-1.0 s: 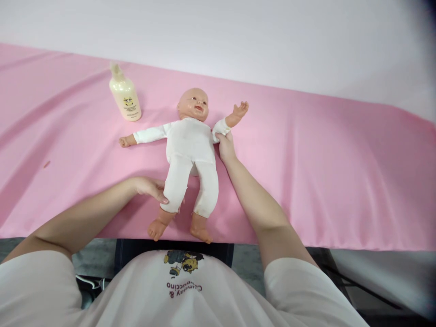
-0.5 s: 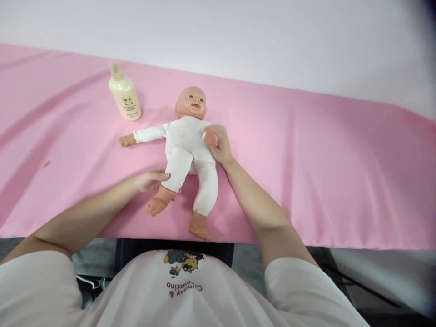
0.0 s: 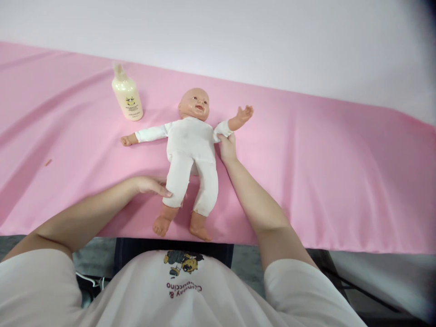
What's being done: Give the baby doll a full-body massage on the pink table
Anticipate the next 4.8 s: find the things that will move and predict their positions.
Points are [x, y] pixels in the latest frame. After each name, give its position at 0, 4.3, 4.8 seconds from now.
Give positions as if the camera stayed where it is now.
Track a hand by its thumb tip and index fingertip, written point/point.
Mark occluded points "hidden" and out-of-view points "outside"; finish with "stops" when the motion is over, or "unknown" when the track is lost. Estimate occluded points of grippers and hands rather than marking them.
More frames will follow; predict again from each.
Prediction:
right hand: [217, 131]/[217, 125] [244, 122]/[240, 126] [245, 122]/[241, 126]

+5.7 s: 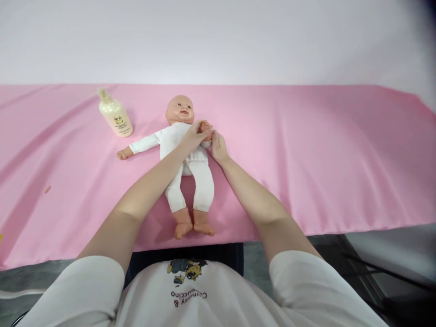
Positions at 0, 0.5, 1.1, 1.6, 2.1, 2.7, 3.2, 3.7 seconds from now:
left hand: [213, 128]/[210, 126] [211, 123]/[210, 126] [210, 125]/[213, 124] [212, 127]/[212, 124] [210, 129]/[214, 127] [210, 131]/[216, 130] [207, 135]/[209, 140] [211, 130]/[217, 124]
right hand: [209, 128]/[205, 131] [203, 134]/[202, 133] [205, 134]/[203, 129] [212, 132]/[203, 127] [204, 135]/[202, 128] [206, 132]/[203, 137] stops

